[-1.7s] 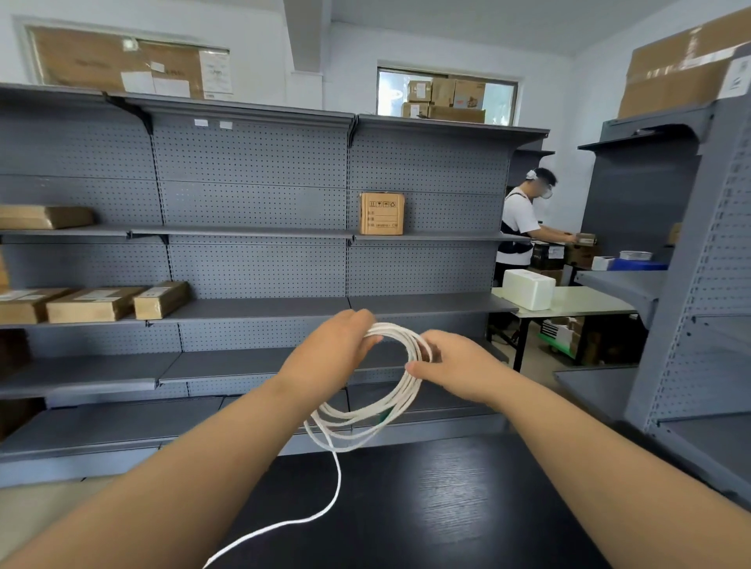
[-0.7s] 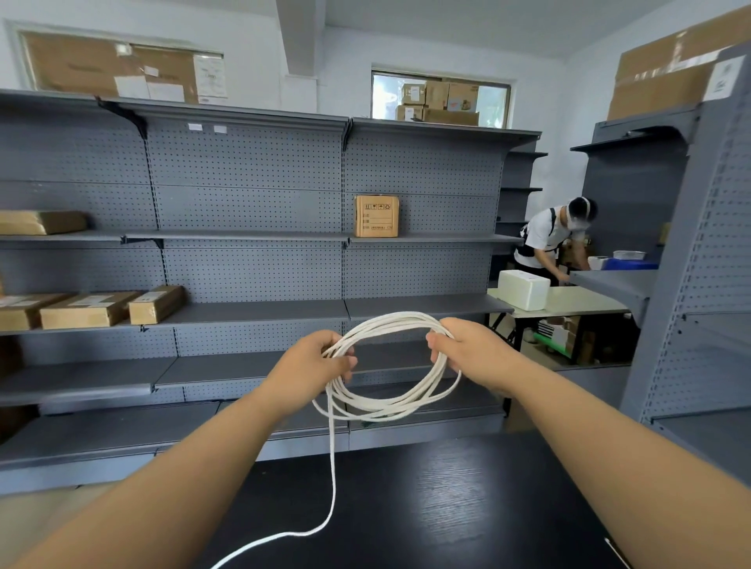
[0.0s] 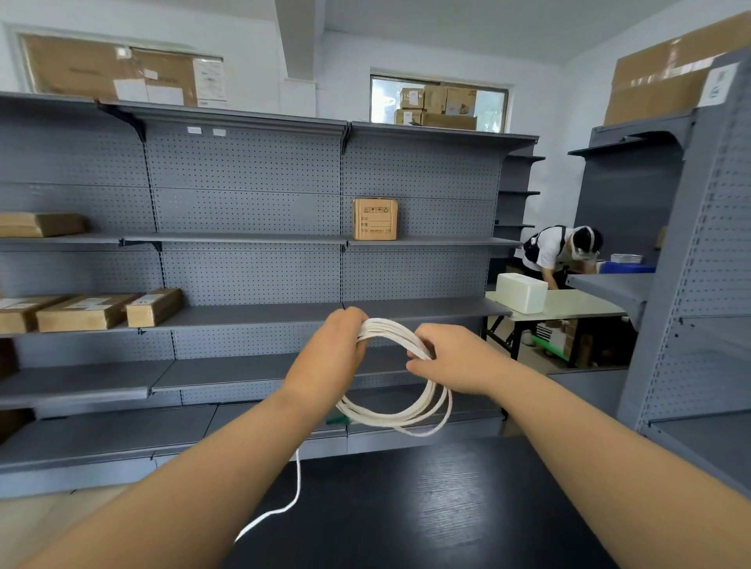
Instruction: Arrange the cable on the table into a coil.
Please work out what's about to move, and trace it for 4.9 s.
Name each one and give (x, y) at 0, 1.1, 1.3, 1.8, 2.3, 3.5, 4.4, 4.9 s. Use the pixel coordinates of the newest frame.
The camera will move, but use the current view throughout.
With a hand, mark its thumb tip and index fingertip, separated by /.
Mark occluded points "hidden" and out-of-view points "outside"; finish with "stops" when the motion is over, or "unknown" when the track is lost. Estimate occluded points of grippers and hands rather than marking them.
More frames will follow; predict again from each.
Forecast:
white cable with green connector: (391, 375) (380, 393) (378, 399) (381, 401) (383, 397) (412, 427) (477, 497) (462, 498)
left hand: (367, 324)/(365, 330) (371, 341)/(356, 351) (380, 345)/(360, 351) (371, 366)/(351, 370) (360, 364)/(352, 377) (306, 430)/(320, 454) outside (392, 503)/(416, 508)
right hand: (406, 360)/(415, 357) (410, 358)/(416, 362) (401, 360)/(407, 354) (404, 340)/(415, 351) (406, 334)/(415, 342) (442, 365)/(455, 379) (534, 425)/(540, 442) (505, 423)/(512, 439)

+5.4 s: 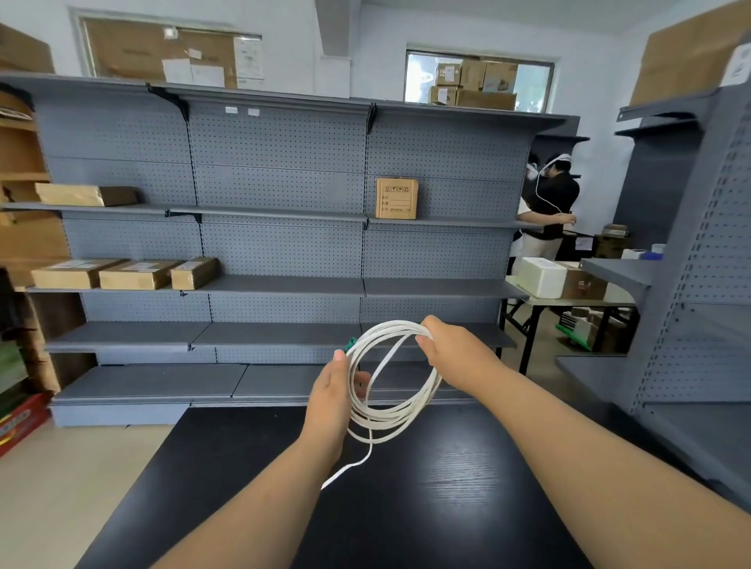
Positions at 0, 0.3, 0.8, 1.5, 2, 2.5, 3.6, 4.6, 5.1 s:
white cable with green connector: (392, 380) (379, 371) (368, 363) (331, 351) (337, 364) (347, 357) (353, 351) (351, 347) (343, 359)
left hand: (336, 349)/(363, 362) (336, 335)/(361, 352) (340, 329)/(352, 352) (341, 305)/(325, 321) (345, 313)/(330, 332) (348, 324)/(348, 321) (346, 306)/(338, 311) (338, 307)/(326, 324) (351, 314)/(342, 315)
right hand: (418, 332)/(427, 342) (402, 325)/(411, 333) (395, 321)/(399, 335) (344, 337)/(348, 299) (353, 334)/(363, 331) (362, 327)/(363, 309) (379, 327)/(374, 313) (377, 311)/(376, 319) (366, 324)/(360, 318)

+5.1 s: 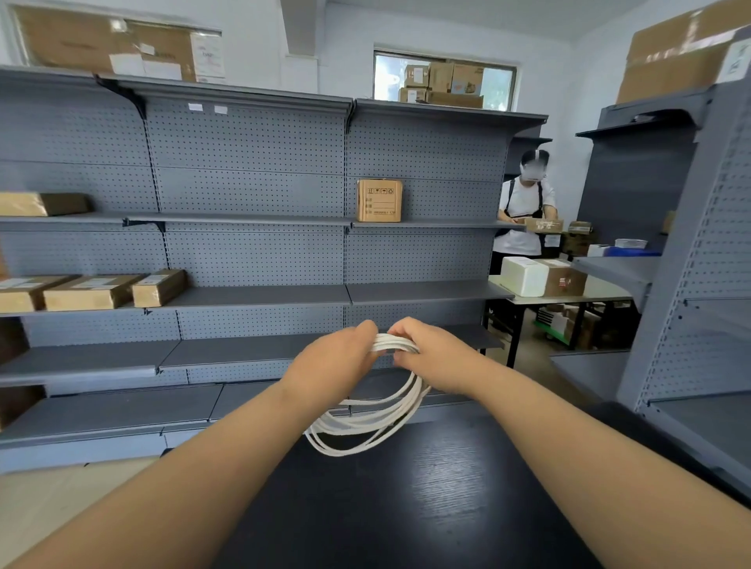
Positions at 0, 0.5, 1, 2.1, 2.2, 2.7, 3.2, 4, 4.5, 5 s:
white cable with green connector: (370, 395) (374, 382) (376, 379) (382, 361) (384, 359) (391, 375) (413, 361) (455, 338) (475, 321) (484, 306)
left hand: (376, 340)/(364, 341) (357, 348)/(350, 353) (348, 338)/(348, 342) (344, 325)/(344, 338) (342, 323)/(341, 333) (366, 328)/(363, 332) (368, 329)/(371, 335) (382, 358)/(405, 379) (404, 336)/(398, 337) (427, 336)/(423, 335)
right hand: (394, 351)/(384, 344) (409, 332)/(405, 337) (408, 359)/(399, 350) (410, 336)/(406, 339) (410, 339)/(405, 337) (403, 324)/(401, 330) (434, 308)/(430, 318) (480, 287)/(473, 297) (500, 272)/(492, 279) (514, 257)/(506, 265)

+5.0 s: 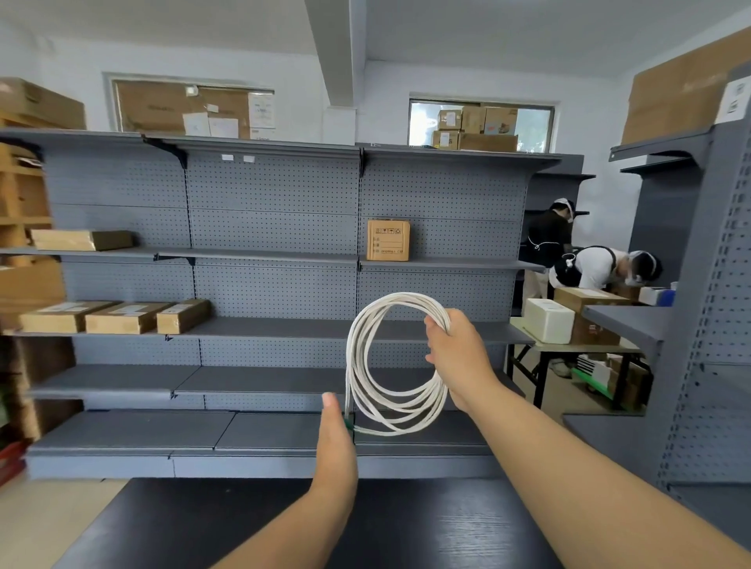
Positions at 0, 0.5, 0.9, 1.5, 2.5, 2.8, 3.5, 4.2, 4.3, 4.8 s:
white cable with green connector: (398, 364) (387, 380) (383, 379) (341, 410) (337, 427) (340, 431) (343, 428) (325, 433) (324, 436) (339, 410)
left hand: (328, 392)/(343, 389) (361, 367)/(362, 376) (347, 353)/(352, 368) (318, 361)/(313, 373) (328, 380)/(313, 393) (321, 368)/(321, 376) (326, 373)/(324, 374) (323, 369)/(323, 368) (328, 373)/(326, 370) (323, 374)/(312, 376)
right hand: (429, 314)/(422, 322) (419, 336)/(412, 341) (411, 364)/(411, 357) (369, 390)/(388, 334) (342, 379)/(346, 387) (342, 390)/(336, 354) (350, 377)/(358, 385) (349, 390)/(347, 376) (342, 385)/(345, 382) (368, 352)/(368, 362)

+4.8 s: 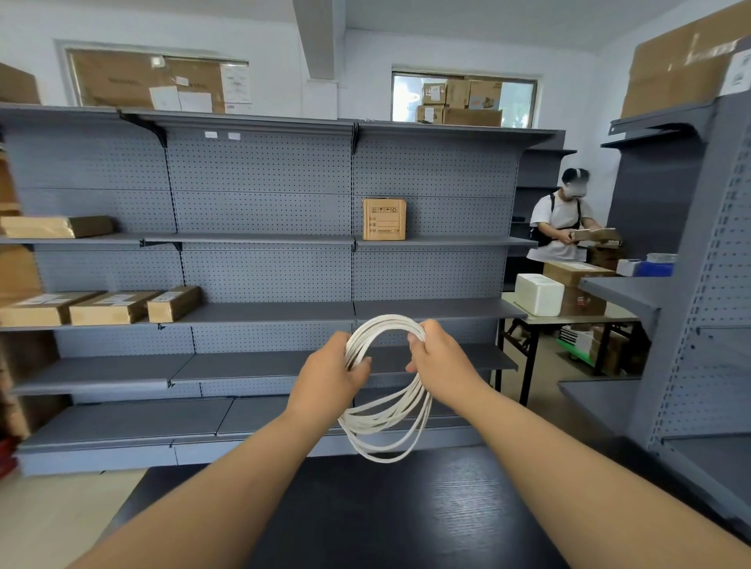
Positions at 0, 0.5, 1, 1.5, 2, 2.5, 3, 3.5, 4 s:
white cable with green connector: (385, 387) (372, 416) (374, 389) (378, 403) (385, 385) (384, 390) (397, 394) (398, 385) (389, 383)
left hand: (365, 353)/(354, 355) (364, 361)/(361, 354) (347, 353)/(340, 354) (368, 355)/(364, 344) (353, 345)/(355, 357) (349, 344)/(353, 359) (339, 297)/(363, 313) (377, 356)/(383, 356) (378, 349)/(368, 331)
right hand: (410, 329)/(410, 339) (395, 363)/(387, 357) (416, 339)/(410, 343) (389, 368)/(392, 372) (406, 342)/(402, 350) (401, 349)/(397, 343) (419, 354)/(408, 348) (416, 342)/(408, 334) (403, 339)/(393, 331)

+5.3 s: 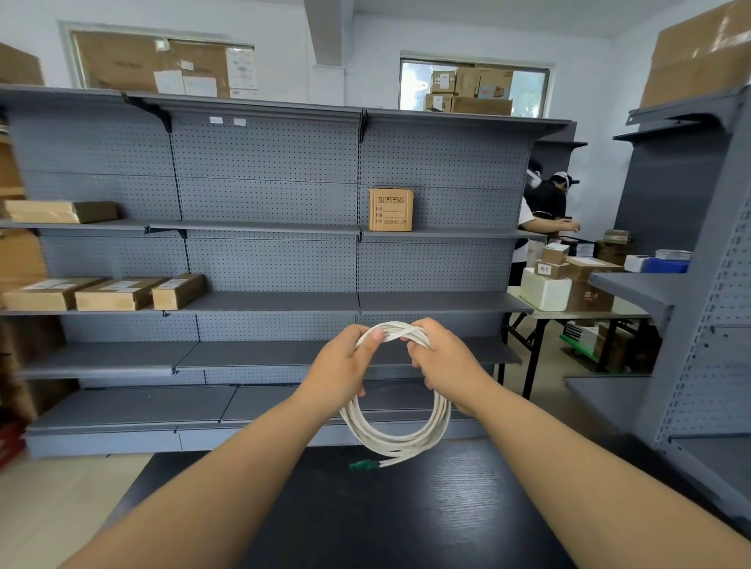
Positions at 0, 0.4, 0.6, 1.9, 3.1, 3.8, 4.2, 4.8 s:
white cable with green connector: (395, 391) (393, 381) (392, 378) (403, 365) (447, 381) (483, 386) (487, 378) (461, 361)
left hand: (379, 326)/(380, 343) (378, 319)/(372, 331) (376, 311)/(381, 333) (329, 319)/(333, 325) (376, 336)/(416, 367) (416, 348)/(435, 358) (439, 341)/(454, 343) (497, 409)/(426, 315)
right hand: (409, 338)/(399, 336) (389, 329)/(388, 327) (398, 320)/(394, 327) (422, 318)/(420, 318) (482, 345)/(476, 343) (515, 348)/(511, 347) (519, 348)/(512, 347) (478, 330)/(473, 335)

